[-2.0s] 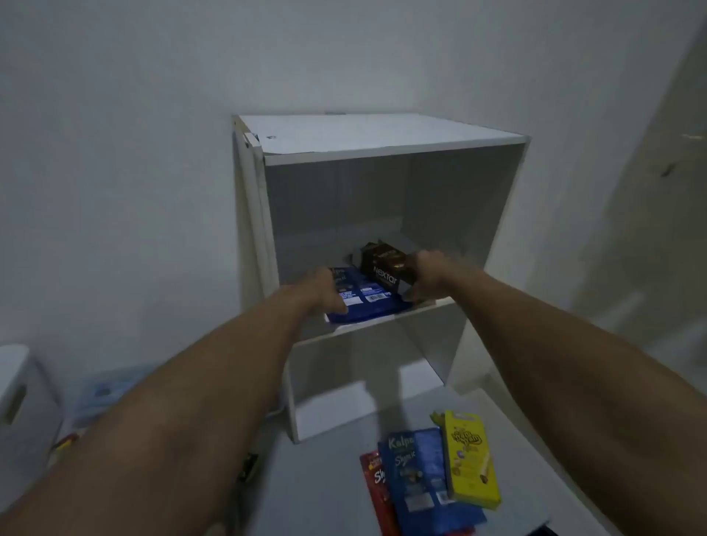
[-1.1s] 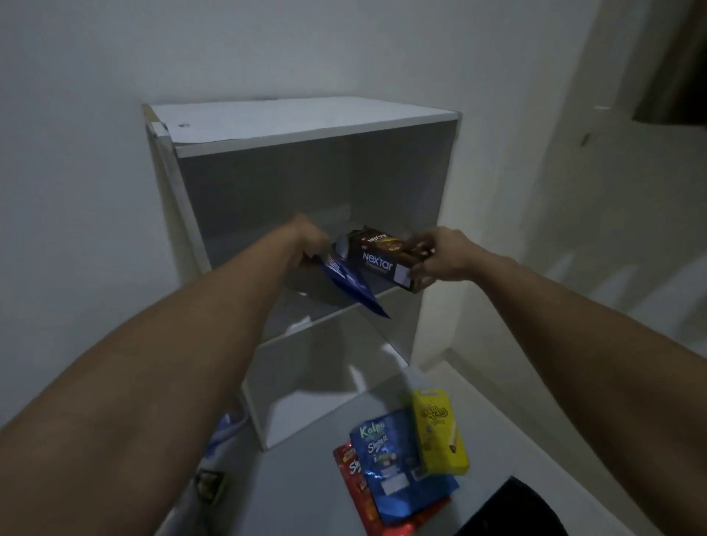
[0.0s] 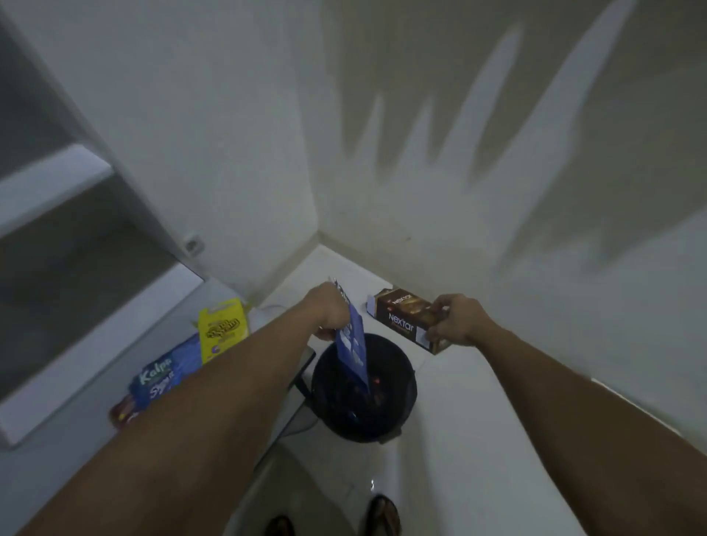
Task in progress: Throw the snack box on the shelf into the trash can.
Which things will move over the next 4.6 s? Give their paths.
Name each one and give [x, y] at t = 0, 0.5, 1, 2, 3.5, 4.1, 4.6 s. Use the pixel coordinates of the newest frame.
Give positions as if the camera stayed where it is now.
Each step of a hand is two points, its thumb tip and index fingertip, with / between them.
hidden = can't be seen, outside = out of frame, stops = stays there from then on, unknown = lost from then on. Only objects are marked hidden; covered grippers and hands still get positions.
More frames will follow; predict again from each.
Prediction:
brown Nextar snack box: [404, 317] [397, 363] [374, 396] [374, 396] [374, 396] hidden hidden
dark blue snack pouch: [351, 340] [348, 371] [357, 383] [365, 394] [365, 394] [365, 394] hidden
yellow snack box: [223, 330] [223, 330] [223, 330] [214, 343] [379, 291] [399, 349] [378, 367]
blue Kalpa and red pouches: [164, 376] [164, 376] [164, 376] [191, 396] [308, 309] [341, 344] [348, 361]
left hand: [333, 319]/[338, 323] [341, 361]/[340, 366] [356, 359]/[342, 356] [160, 412]/[133, 406] [276, 302]/[277, 294] [330, 328]/[334, 325] [344, 337]/[343, 336]
right hand: [426, 340]/[430, 316] [401, 374]/[409, 367] [391, 349]/[405, 351] [203, 371]/[226, 341] [361, 330]/[389, 302] [386, 371]/[408, 355] [389, 377]/[406, 370]

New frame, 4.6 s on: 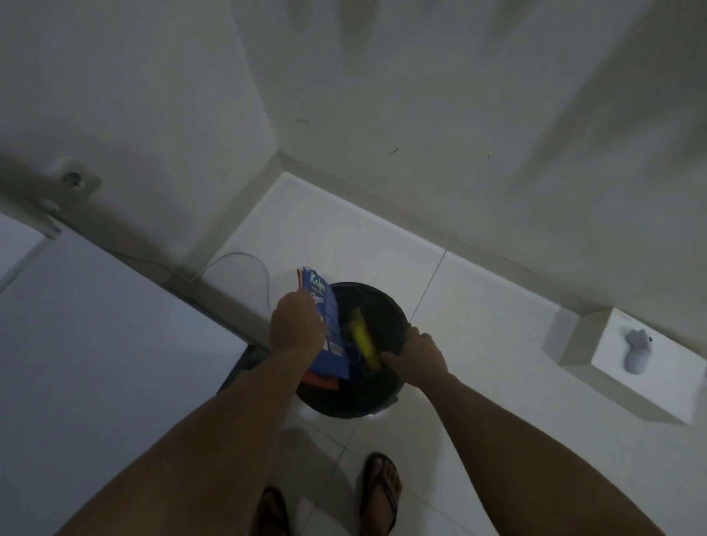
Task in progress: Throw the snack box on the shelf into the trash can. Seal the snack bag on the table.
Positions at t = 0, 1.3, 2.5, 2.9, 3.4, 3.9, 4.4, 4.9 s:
blue Kalpa and red pouches: [325, 327] [334, 353] [334, 353] hidden hidden hidden hidden hidden
left hand: [310, 307]/[308, 306] [307, 311]/[286, 284] unknown
right hand: [380, 354]/[402, 339] [347, 301]/[366, 256] unknown

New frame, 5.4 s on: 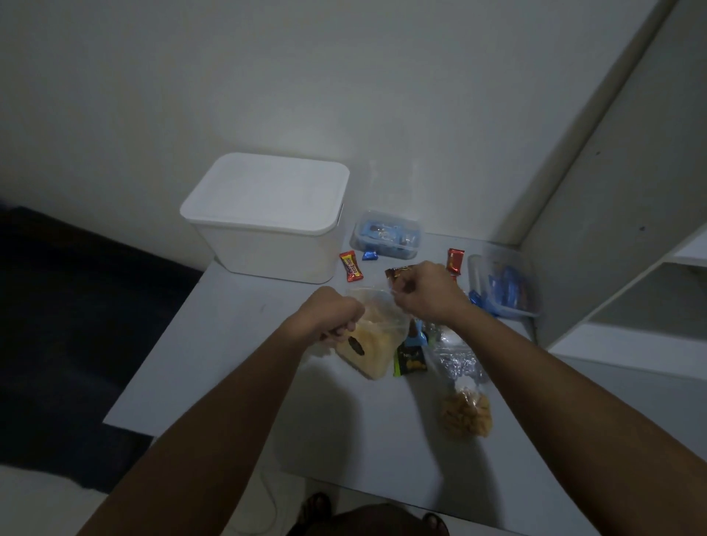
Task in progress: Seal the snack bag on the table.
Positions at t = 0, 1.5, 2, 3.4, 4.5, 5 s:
clear bag of yellow stick snacks: [371, 337] [370, 258] [375, 256] [381, 254] [387, 259] [391, 259]
left hand: [354, 320]/[355, 327] [359, 219]/[355, 215] [377, 207]/[375, 202] [382, 206]/[378, 190] [395, 209]/[395, 207] [393, 210]/[390, 208]
right hand: [396, 295]/[392, 293] [389, 216]/[388, 202] [389, 206]/[389, 187] [408, 207]/[421, 181] [408, 214]/[423, 182] [422, 211]/[437, 189]

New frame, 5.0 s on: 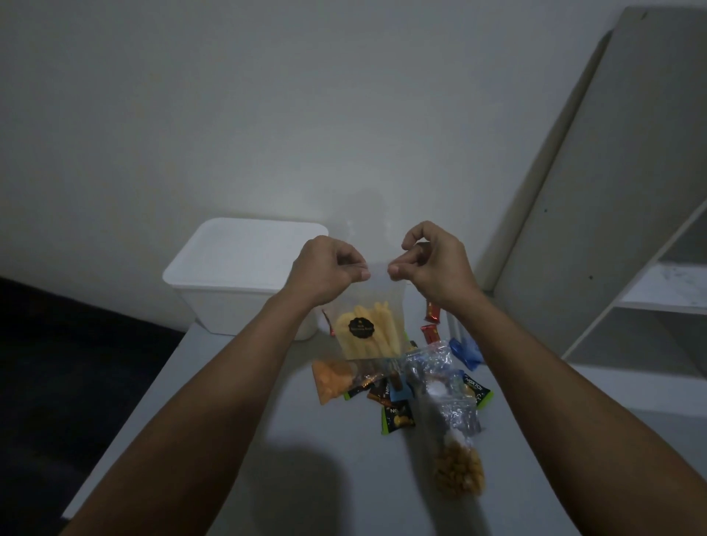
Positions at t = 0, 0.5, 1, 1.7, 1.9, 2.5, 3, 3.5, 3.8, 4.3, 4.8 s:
clear bag of yellow stick snacks: [369, 317] [375, 313] [373, 312] [361, 297] [370, 286] [362, 306] [368, 297] [356, 351] [336, 415] [344, 442] [333, 440]
left hand: [368, 271]/[365, 269] [351, 268]/[348, 262] [357, 264]/[351, 253] [365, 250]/[369, 255] [362, 251]/[365, 257] [372, 268]/[370, 272] [342, 258]/[341, 256] [331, 319]/[325, 308] [312, 375]/[311, 373] [348, 394]/[338, 396] [331, 368]/[327, 364]
right hand: [395, 271]/[406, 250] [393, 267]/[401, 253] [391, 268]/[392, 266] [388, 256]/[389, 258] [392, 254]/[391, 263] [391, 266]/[386, 268] [397, 265]/[393, 270] [381, 313]/[381, 318] [367, 356]/[369, 367] [387, 364]/[389, 370] [371, 359]/[376, 359]

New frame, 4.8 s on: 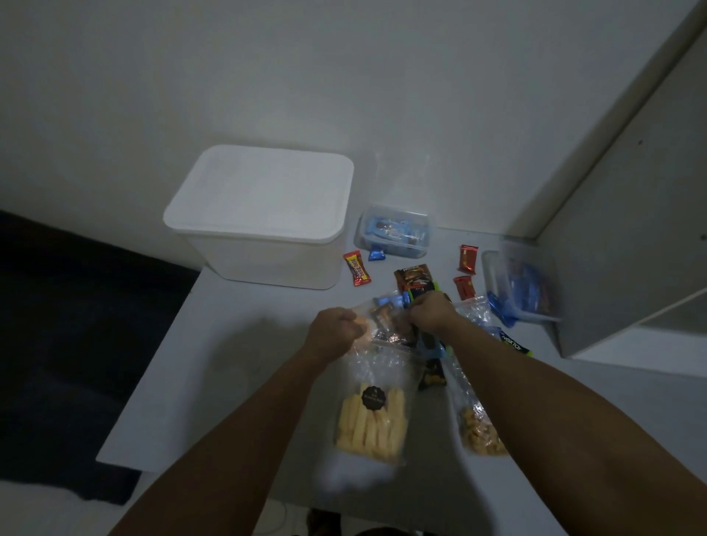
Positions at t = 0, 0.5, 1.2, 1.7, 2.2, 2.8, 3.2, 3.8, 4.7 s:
small clear bag of orange snacks: [372, 325] [364, 323] [343, 317] [354, 296] [375, 240] [375, 226] [381, 216] [385, 209] [379, 213]
left hand: [362, 329]/[356, 323] [358, 338]/[362, 338] [344, 288]/[342, 288] [343, 278]/[344, 275] [352, 215]/[360, 205] [365, 171]/[365, 163] [374, 156]/[373, 147] [375, 152]/[373, 145] [378, 161]/[376, 152]
right hand: [403, 318]/[408, 317] [389, 318]/[397, 321] [355, 301]/[356, 292] [371, 260]/[373, 254] [390, 209]/[389, 199] [404, 177]/[407, 148] [403, 160]/[415, 123] [404, 152]/[420, 123] [406, 167]/[430, 139]

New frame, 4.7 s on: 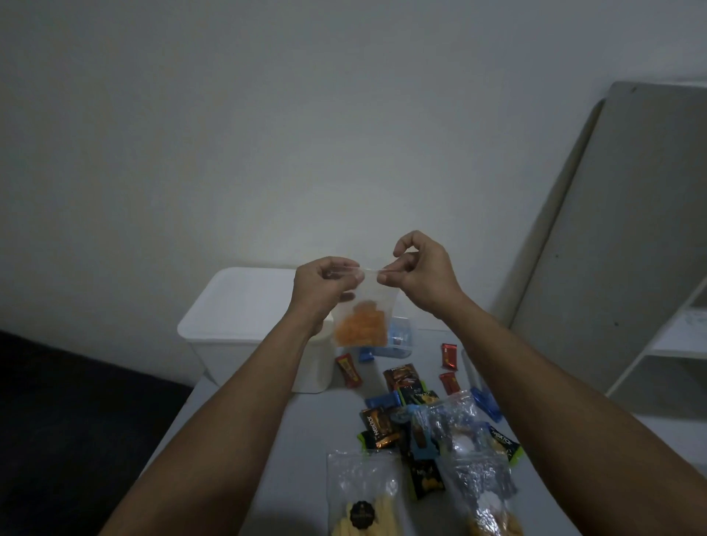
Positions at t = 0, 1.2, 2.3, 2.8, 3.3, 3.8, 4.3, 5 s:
small clear bag of orange snacks: [362, 314] [363, 320] [365, 312] [368, 314] [359, 318] [370, 311] [368, 331] [333, 375]
left hand: [360, 276]/[357, 270] [354, 275]/[351, 275] [353, 273]/[358, 275] [342, 255]/[325, 285] [365, 283]/[367, 288] [368, 290]/[371, 293] [347, 294]/[353, 299] [332, 337]/[335, 335]
right hand: [380, 279]/[395, 260] [382, 279]/[391, 251] [387, 283]/[389, 260] [392, 284]/[394, 263] [381, 291]/[386, 266] [390, 285]/[386, 292] [379, 294]/[374, 301] [361, 371]/[365, 370]

